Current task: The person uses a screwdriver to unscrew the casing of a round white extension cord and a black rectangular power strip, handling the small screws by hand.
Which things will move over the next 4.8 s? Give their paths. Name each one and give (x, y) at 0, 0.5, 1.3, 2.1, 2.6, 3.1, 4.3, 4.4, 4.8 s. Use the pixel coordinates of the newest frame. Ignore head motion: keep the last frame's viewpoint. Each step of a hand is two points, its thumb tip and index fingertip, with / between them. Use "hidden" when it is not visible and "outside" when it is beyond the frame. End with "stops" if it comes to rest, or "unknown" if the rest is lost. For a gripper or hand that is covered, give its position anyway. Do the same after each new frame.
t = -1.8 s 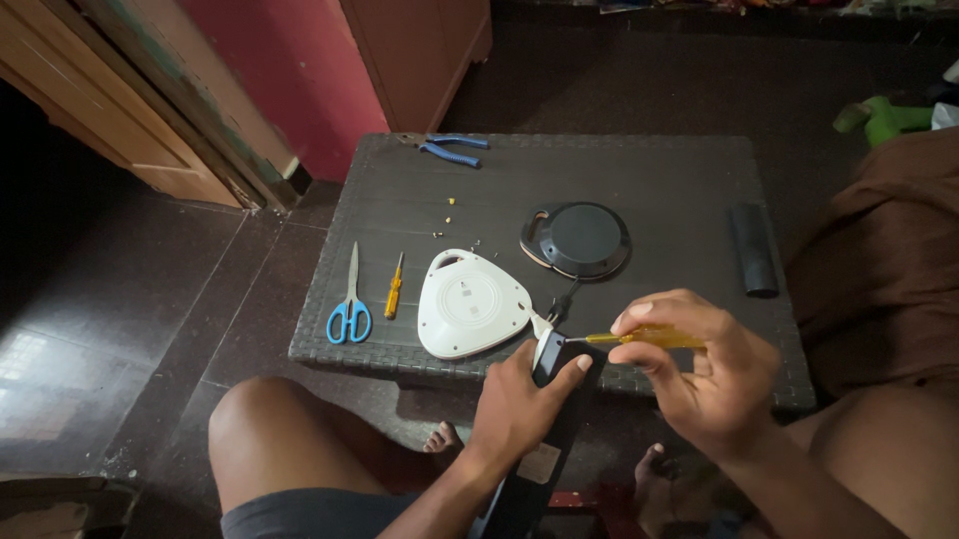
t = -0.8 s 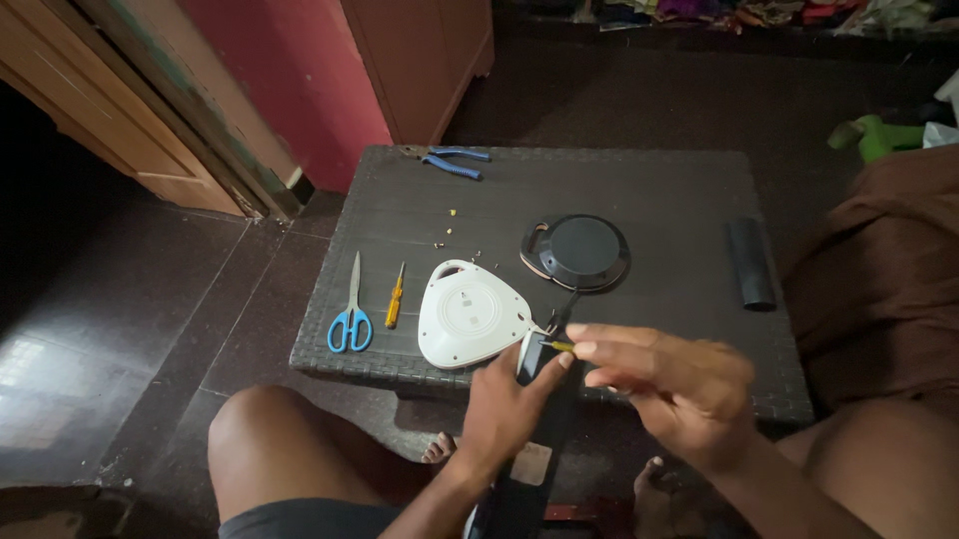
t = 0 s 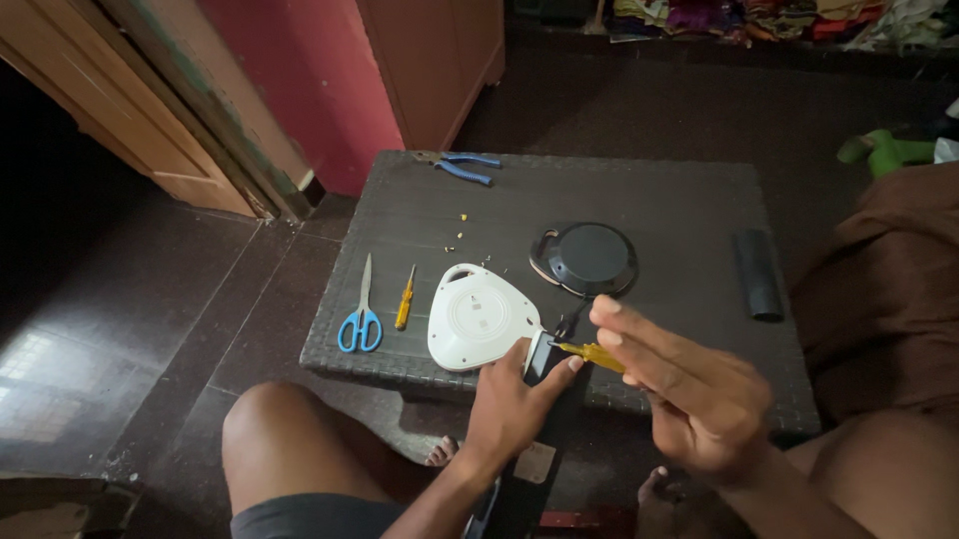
long yellow screwdriver: (596, 355) (593, 355) (595, 356) (591, 348) (583, 354) (591, 362) (591, 335) (581, 340) (589, 338)
black rectangular power strip: (530, 445) (531, 444) (527, 444) (525, 439) (519, 437) (517, 433) (510, 429) stops
left hand: (578, 361)/(551, 354) (574, 361)/(553, 353) (572, 364)/(548, 366) (567, 356)/(532, 369) (559, 355)/(528, 370) (549, 356)/(531, 356) (558, 349)/(519, 356) (556, 350)/(519, 357) (552, 349)/(512, 361)
right hand: (629, 354)/(608, 335) (626, 358)/(604, 336) (604, 366)/(596, 338) (588, 364)/(597, 327) (602, 361)/(573, 331) (597, 358)/(579, 355) (622, 346)/(589, 316) (625, 351)/(586, 338) (605, 342)/(592, 335)

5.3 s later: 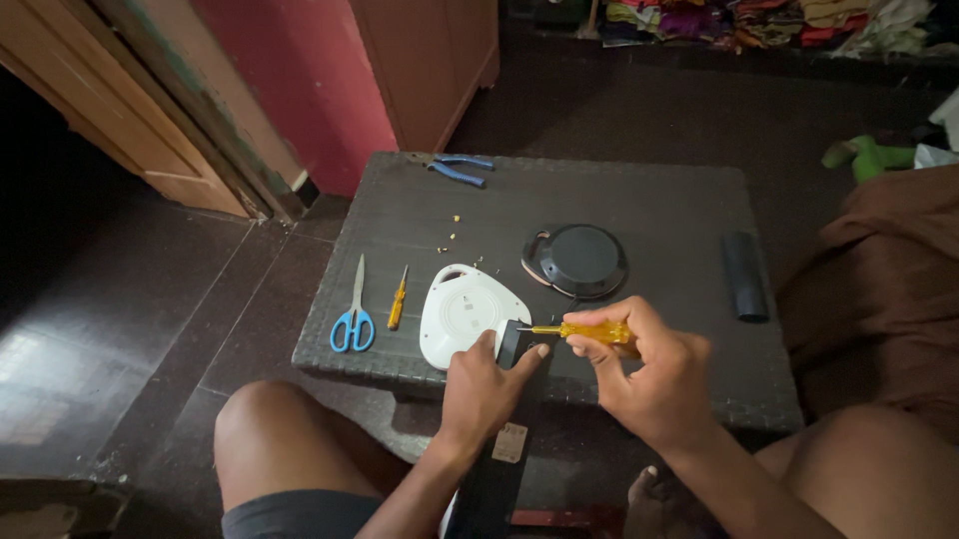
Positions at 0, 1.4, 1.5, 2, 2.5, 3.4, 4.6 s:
long yellow screwdriver: (580, 331) (577, 349) (577, 351) (593, 344) (580, 323) (533, 323) (605, 366)
black rectangular power strip: (502, 431) (457, 427) (456, 426) (487, 426) (558, 381) (542, 407) (526, 425)
left hand: (542, 350)/(502, 358) (522, 367)/(483, 333) (522, 366)/(487, 333) (549, 365)/(502, 344) (514, 324)/(527, 324) (456, 302)/(494, 283) (460, 317)/(535, 295)
right hand: (567, 333)/(581, 318) (584, 346)/(578, 342) (591, 349)/(582, 358) (591, 353)/(593, 339) (601, 320)/(599, 351) (540, 373)/(528, 356) (624, 389)/(621, 357)

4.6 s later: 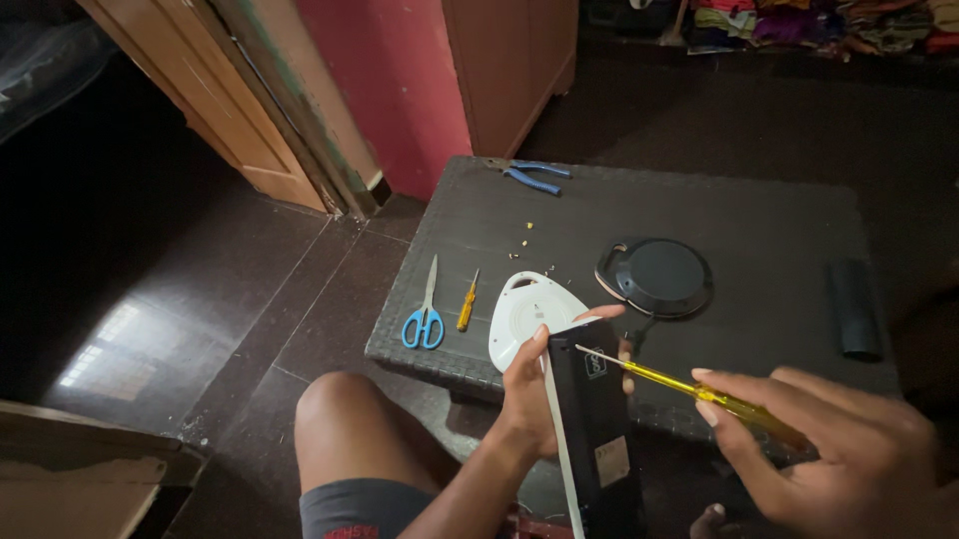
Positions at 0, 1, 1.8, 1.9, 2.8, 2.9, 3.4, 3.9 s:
long yellow screwdriver: (692, 391) (694, 368) (677, 384) (680, 379) (685, 372) (687, 375) (704, 410) (757, 360)
black rectangular power strip: (601, 442) (574, 448) (559, 458) (554, 455) (558, 455) (557, 456) (569, 430) (584, 393)
left hand: (540, 325)/(617, 310) (583, 333)/(607, 321) (597, 348)/(602, 342) (596, 345)/(600, 338) (592, 343)/(597, 337) (596, 345)/(600, 339) (637, 380)/(634, 341) (600, 328)/(584, 289)
right hand: (713, 417)/(711, 383) (721, 394)/(706, 366) (699, 370)/(683, 369) (692, 395)/(684, 379) (691, 383)/(685, 365) (694, 386)/(689, 369) (724, 407)/(707, 430) (756, 389)/(775, 422)

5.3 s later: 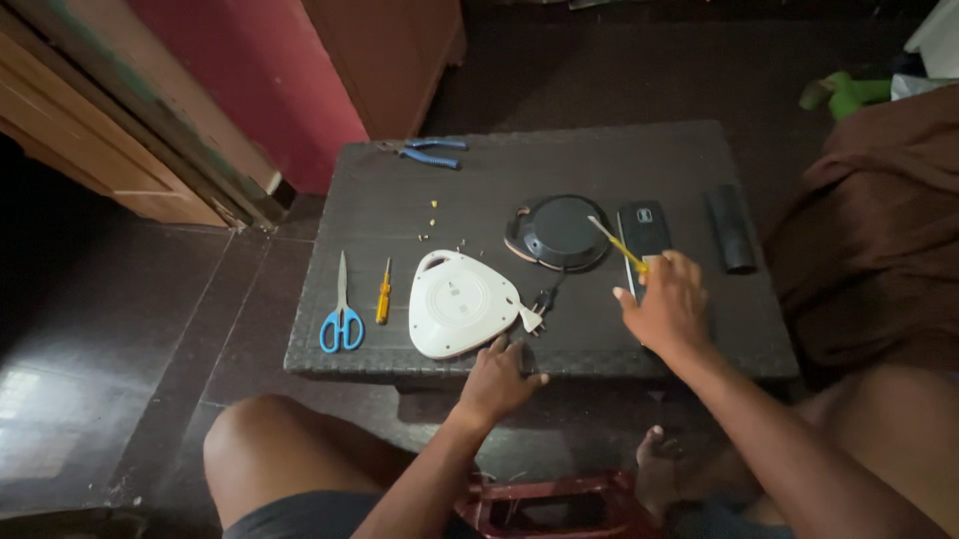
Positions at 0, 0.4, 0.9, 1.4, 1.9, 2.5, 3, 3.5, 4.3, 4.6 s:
long yellow screwdriver: (626, 252) (546, 332) (660, 336) (605, 377) (573, 421) hidden hidden hidden hidden (473, 353)
black rectangular power strip: (655, 271) (715, 275) stops
left hand: (544, 380)/(520, 344) (538, 402)/(521, 344) (651, 385)/(614, 352) (602, 528)/(588, 506) outside outside outside outside (377, 468)/(365, 457) (387, 445)/(382, 439)
right hand: (621, 294)/(653, 276) (570, 395)/(574, 330) (639, 379)/(656, 337) (599, 405)/(618, 374) (557, 449)/(594, 435) (565, 411)/(587, 400) (532, 434)/(539, 404) (456, 436)/(457, 407) (413, 437)/(414, 410) (451, 412)/(449, 389)

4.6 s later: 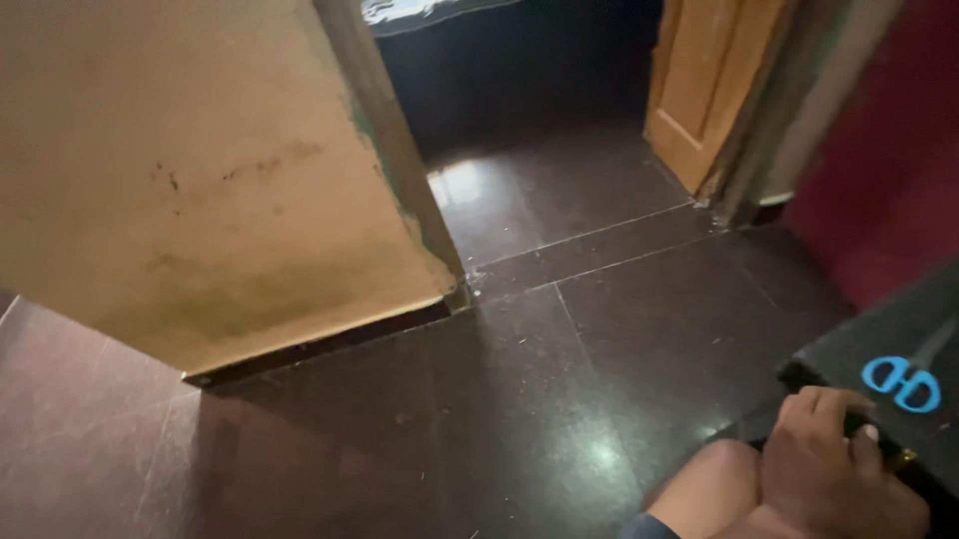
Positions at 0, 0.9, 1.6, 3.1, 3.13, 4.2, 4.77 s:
long yellow screwdriver: (896, 461) outside outside outside outside outside outside
left hand: (862, 433)/(861, 423) outside outside (879, 489)/(891, 531) (880, 486)/(888, 526) (924, 487)/(806, 455) outside
right hand: (794, 476)/(810, 458) outside outside outside outside outside outside

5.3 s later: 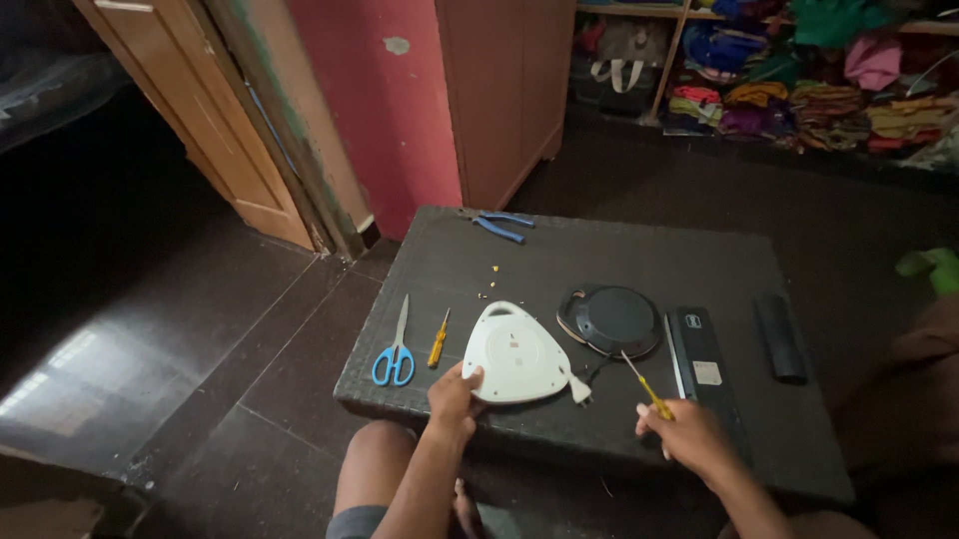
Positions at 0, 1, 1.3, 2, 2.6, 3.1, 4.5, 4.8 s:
long yellow screwdriver: (652, 395) (671, 388) (669, 385) (669, 386) (659, 378) (649, 379) (606, 401) (567, 404)
white rounded extension cord reel: (514, 356) (573, 364) (573, 366) (567, 358) (562, 367) (562, 371) (539, 393) (510, 395)
left hand: (479, 368)/(480, 357) (512, 363)/(523, 351) (509, 374)/(523, 351) (502, 377)/(520, 343) (500, 389)/(517, 349) (503, 386)/(517, 352) (484, 375)/(499, 365) (456, 391)/(466, 390)
right hand: (639, 410)/(644, 431) (635, 409)/(659, 412) (636, 411)/(656, 414) (642, 407)/(657, 409) (631, 402)/(643, 410) (627, 401)/(641, 416) (585, 426)/(600, 426) (557, 439)/(565, 405)

